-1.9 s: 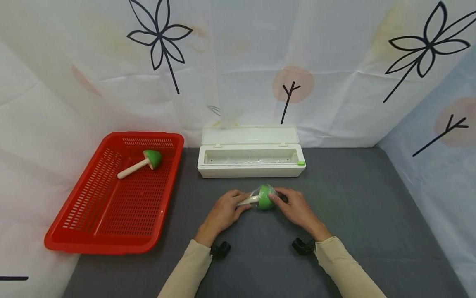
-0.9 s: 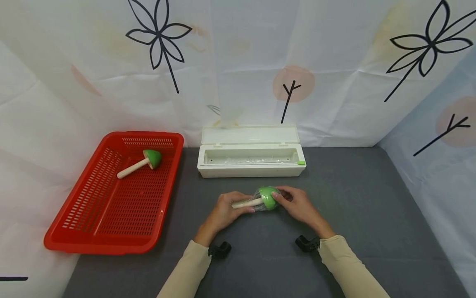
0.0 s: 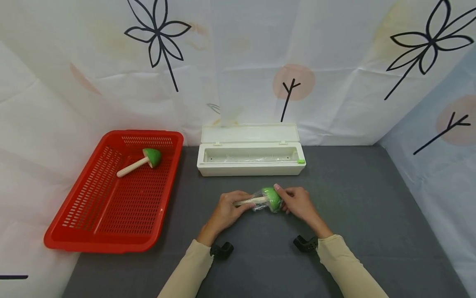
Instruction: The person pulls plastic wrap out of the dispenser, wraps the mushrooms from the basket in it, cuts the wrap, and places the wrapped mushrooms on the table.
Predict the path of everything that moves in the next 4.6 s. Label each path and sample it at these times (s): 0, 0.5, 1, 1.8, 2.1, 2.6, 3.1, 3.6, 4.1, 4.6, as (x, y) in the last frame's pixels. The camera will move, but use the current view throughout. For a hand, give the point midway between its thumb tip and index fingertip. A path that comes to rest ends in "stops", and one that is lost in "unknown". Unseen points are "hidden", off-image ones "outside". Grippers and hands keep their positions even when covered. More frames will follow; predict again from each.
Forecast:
left hand: (254, 203) (251, 197) (253, 200) (253, 201) (252, 202) (251, 203) (248, 202) (241, 201) (243, 202) (246, 203)

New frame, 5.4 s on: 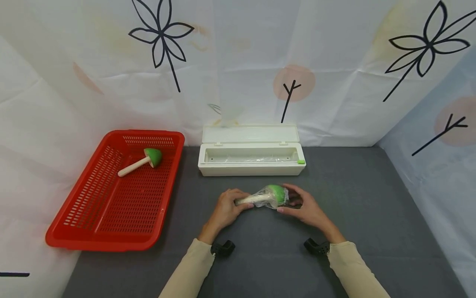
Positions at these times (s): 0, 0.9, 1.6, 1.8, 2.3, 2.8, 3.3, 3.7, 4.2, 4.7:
green-capped toy mushroom in plastic wrap: (266, 197) (269, 192) (268, 192) (266, 190) (267, 190) (273, 192) (270, 196) (270, 195) (278, 195) (314, 191)
left hand: (251, 202) (259, 200) (260, 205) (259, 206) (265, 211) (275, 214) (259, 205) (238, 197) (224, 197) (214, 195)
right hand: (280, 198) (291, 202) (286, 210) (282, 212) (282, 210) (291, 206) (281, 204) (269, 200) (279, 200) (317, 196)

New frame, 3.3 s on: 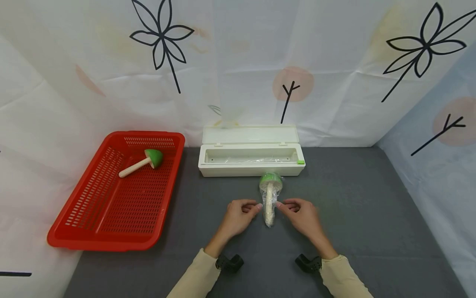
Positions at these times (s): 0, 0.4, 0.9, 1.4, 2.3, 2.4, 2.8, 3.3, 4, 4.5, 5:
green-capped toy mushroom in plastic wrap: (270, 196) (270, 195) (278, 195) (314, 191) (378, 175) stops
left hand: (259, 205) (238, 198) (224, 197) (214, 195) (204, 193) (204, 193) (203, 193) (194, 191) (175, 185) (169, 180) (187, 169)
right hand: (280, 204) (269, 201) (278, 200) (317, 196) (383, 183) (382, 183) (382, 181) (384, 178) (335, 191) (306, 202) (291, 185)

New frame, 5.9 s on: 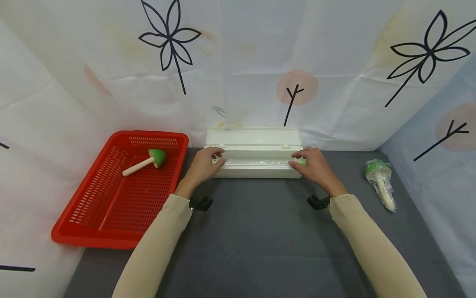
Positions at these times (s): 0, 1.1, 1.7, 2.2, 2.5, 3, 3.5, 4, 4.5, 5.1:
clear plastic wrap on a roll: (255, 163) (255, 160) (254, 155) (254, 156) (254, 158) (254, 156) (253, 159) (253, 157) (253, 157) (254, 153)
left hand: (223, 156) (221, 148) (212, 142) (211, 143) (211, 147) (209, 145) (210, 148) (209, 148) (210, 142) (213, 136)
right hand: (291, 161) (290, 155) (293, 147) (293, 148) (292, 151) (294, 150) (294, 154) (296, 155) (294, 148) (290, 138)

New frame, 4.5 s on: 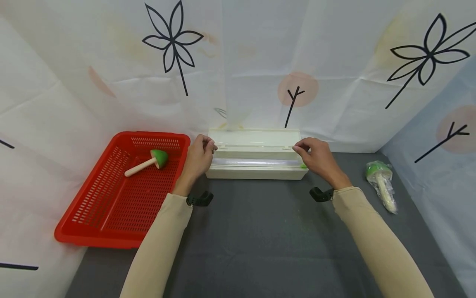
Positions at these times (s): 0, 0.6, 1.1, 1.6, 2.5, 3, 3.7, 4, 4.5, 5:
clear plastic wrap on a roll: (254, 158) (255, 154) (254, 155) (256, 151) (255, 150) (256, 158) (256, 167) (256, 172) stops
left hand: (211, 143) (215, 137) (217, 137) (217, 135) (213, 133) (212, 149) (212, 175) (216, 179) (211, 173) (213, 174)
right hand: (294, 149) (291, 139) (290, 145) (295, 137) (297, 134) (301, 151) (300, 178) (295, 179) (296, 172) (297, 173)

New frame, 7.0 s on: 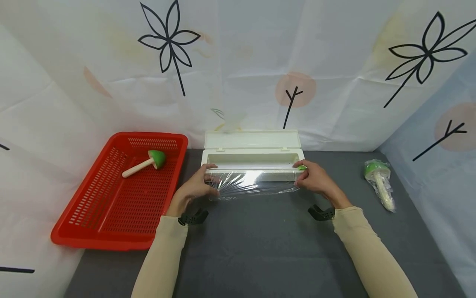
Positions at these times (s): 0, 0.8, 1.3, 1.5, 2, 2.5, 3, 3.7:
clear plastic wrap on a roll: (254, 180) (255, 182) (254, 182) (255, 182) (255, 167) (254, 180) (253, 184) (254, 177)
left hand: (216, 180) (217, 184) (218, 187) (217, 181) (211, 157) (213, 176) (207, 179) (205, 171)
right hand: (294, 175) (297, 175) (293, 178) (292, 176) (298, 152) (297, 177) (291, 190) (300, 173)

